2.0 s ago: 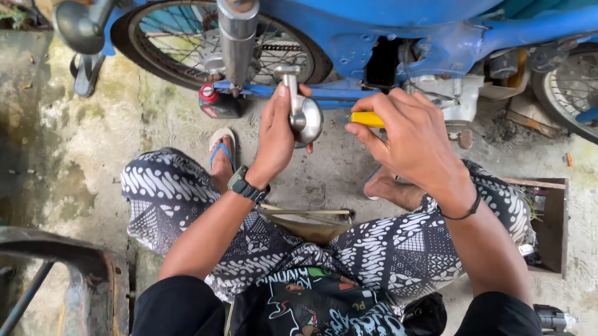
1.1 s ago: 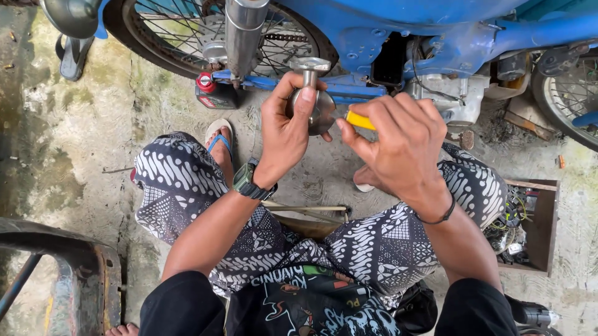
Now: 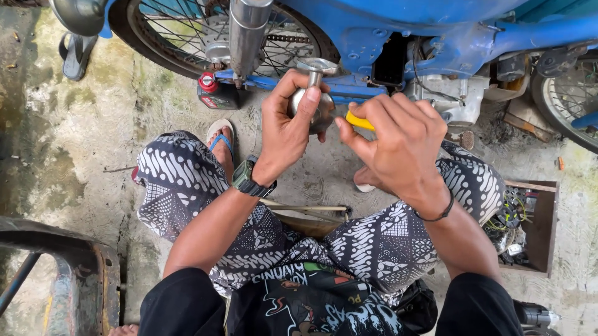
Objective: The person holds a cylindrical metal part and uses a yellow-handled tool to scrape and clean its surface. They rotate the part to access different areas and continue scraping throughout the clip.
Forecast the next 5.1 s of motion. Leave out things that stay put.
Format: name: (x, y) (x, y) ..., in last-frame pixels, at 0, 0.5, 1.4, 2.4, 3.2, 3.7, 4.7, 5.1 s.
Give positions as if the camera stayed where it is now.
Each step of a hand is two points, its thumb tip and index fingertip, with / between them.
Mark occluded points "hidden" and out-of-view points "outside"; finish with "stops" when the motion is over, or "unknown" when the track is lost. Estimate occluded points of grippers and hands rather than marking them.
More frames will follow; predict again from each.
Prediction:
yellow-handled scraping knife: (361, 121) (354, 128) (356, 121) (353, 125) (353, 120) (372, 102) (355, 115) (370, 92)
left hand: (315, 90)/(324, 96) (318, 88)/(326, 95) (310, 88)/(318, 93) (307, 86)/(317, 92) (306, 83)/(314, 90) (299, 80)/(319, 90) (287, 78)/(327, 104) (344, 115)/(338, 82)
right hand: (335, 115)/(360, 117) (328, 120)/(353, 124) (331, 115)/(352, 119) (326, 118)/(352, 124) (328, 109)/(351, 117) (352, 95)/(355, 83) (337, 113)/(347, 103) (362, 98)/(356, 71)

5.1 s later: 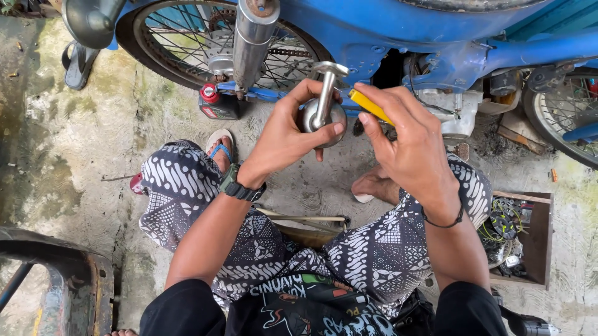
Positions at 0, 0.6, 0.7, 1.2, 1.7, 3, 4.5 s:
round steel part with flanged tube: (323, 110) (324, 110) (324, 110) (311, 93) (311, 98) (311, 101) (314, 106)
yellow-handled scraping knife: (371, 106) (370, 119) (370, 118) (379, 118) (379, 112) (354, 141) (357, 141)
left hand: (345, 128)/(339, 96) (339, 129)/(341, 94) (334, 130)/(328, 94) (320, 118)/(314, 80) (310, 124)/(323, 83) (317, 116)/(323, 83) (324, 118)/(326, 90)
right hand: (363, 112)/(357, 86) (367, 127)/(366, 106) (366, 125)/(365, 105) (375, 125)/(384, 100) (379, 119)/(383, 97) (347, 148)/(355, 137) (350, 147)/(358, 139)

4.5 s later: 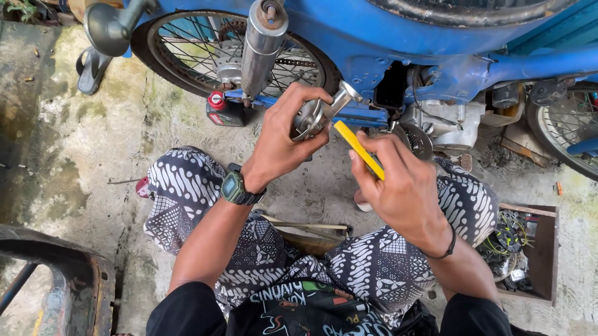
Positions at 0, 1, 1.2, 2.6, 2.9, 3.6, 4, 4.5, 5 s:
yellow-handled scraping knife: (359, 148) (374, 139) (372, 142) (363, 150) (365, 147) (359, 150) (362, 150) (361, 152) (368, 152)
right hand: (352, 154)/(359, 146) (369, 145)/(373, 140) (367, 145)/(374, 139) (360, 161)/(366, 154) (361, 153)/(365, 147) (356, 155)/(362, 149) (363, 158)/(365, 152) (357, 160)/(363, 153) (367, 159)/(371, 152)

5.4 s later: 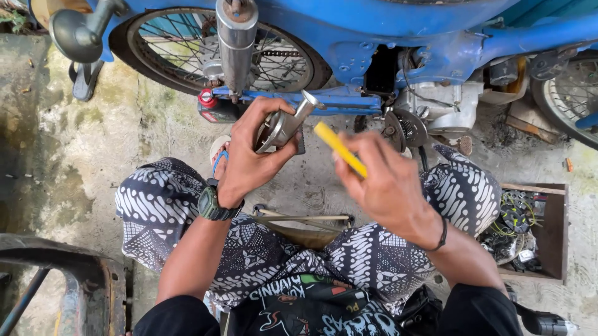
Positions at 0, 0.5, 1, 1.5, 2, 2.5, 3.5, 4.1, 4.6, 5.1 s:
round steel part with flanged tube: (283, 126) (271, 133) (253, 132) (261, 129) (265, 123) (266, 121) (266, 114) (257, 112) stops
yellow-handled scraping knife: (340, 149) (333, 154) (317, 155) (322, 152) (329, 148) (331, 146) (318, 146) (301, 145) (304, 138) (297, 139)
left hand: (296, 131)/(292, 107) (286, 138)/(279, 113) (267, 138)/(256, 111) (275, 135)/(262, 108) (280, 132)/(267, 103) (247, 130)/(270, 106) (245, 122)/(261, 100) (251, 127)/(244, 99) (249, 131)/(237, 105) (245, 132)/(234, 105)
right hand: (338, 157)/(345, 149) (332, 160)/(335, 153) (317, 162)/(320, 153) (321, 158)/(324, 151) (327, 157)/(332, 149) (329, 153)/(334, 144) (317, 150)/(312, 124) (304, 148)/(287, 126) (310, 145)/(294, 121) (309, 154)/(292, 127)

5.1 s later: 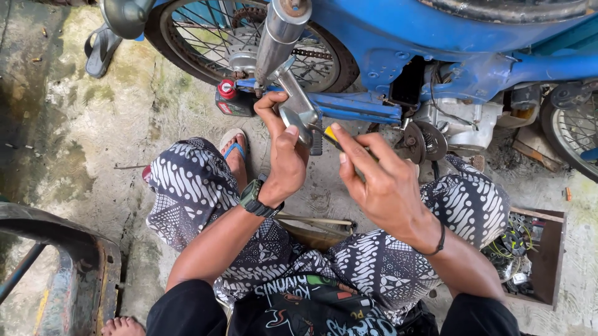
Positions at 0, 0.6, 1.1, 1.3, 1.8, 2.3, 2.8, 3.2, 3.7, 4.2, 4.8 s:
yellow-handled scraping knife: (337, 140) (339, 137) (357, 139) (360, 140) (344, 151) (338, 153) (329, 151) (325, 147) (326, 145) (328, 146) (331, 149)
left hand: (284, 127)/(275, 99) (292, 128)/(280, 101) (318, 128)/(295, 84) (321, 132)/(302, 93) (290, 114)/(301, 96) (295, 121)/(297, 97) (297, 121)/(280, 93) (297, 117)/(273, 93) (296, 118)/(275, 93) (298, 119)/(291, 93) (301, 121)/(286, 94)
right hand: (348, 155)/(333, 127) (351, 154)/(338, 125) (347, 141)/(353, 124) (345, 142)/(358, 128) (334, 149)/(336, 109) (328, 151)/(323, 112) (324, 150)/(318, 110) (320, 146)/(314, 108) (323, 143)/(315, 106) (326, 145)/(318, 106) (329, 148)/(320, 106)

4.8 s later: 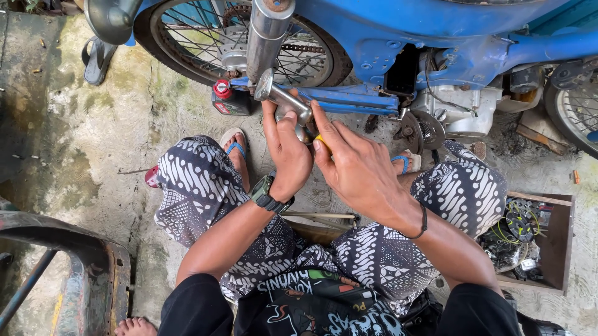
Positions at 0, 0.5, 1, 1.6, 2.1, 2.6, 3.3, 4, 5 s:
round steel part with flanged tube: (293, 109) (299, 110) (297, 107) (327, 149) (357, 205) (383, 236) (375, 217) (365, 220) (347, 203)
yellow-handled scraping knife: (321, 143) (324, 134) (355, 115) (388, 179) (413, 221) (446, 228) (426, 239) (411, 241) (408, 249)
left hand: (293, 116)/(276, 89) (301, 120)/(303, 96) (291, 100)/(301, 87) (308, 135)/(328, 131) (347, 237)/(354, 209) (347, 265)/(374, 208) (389, 243)/(377, 218) (375, 246)/(369, 212) (334, 213)/(340, 202)
right hand: (320, 142)/(308, 100) (324, 135)/(311, 98) (354, 119)/(347, 106) (365, 172)/(369, 152) (386, 207)/(369, 180) (411, 233)/(402, 212) (401, 237)/(408, 230) (389, 240)/(386, 199) (391, 233)/(393, 224)

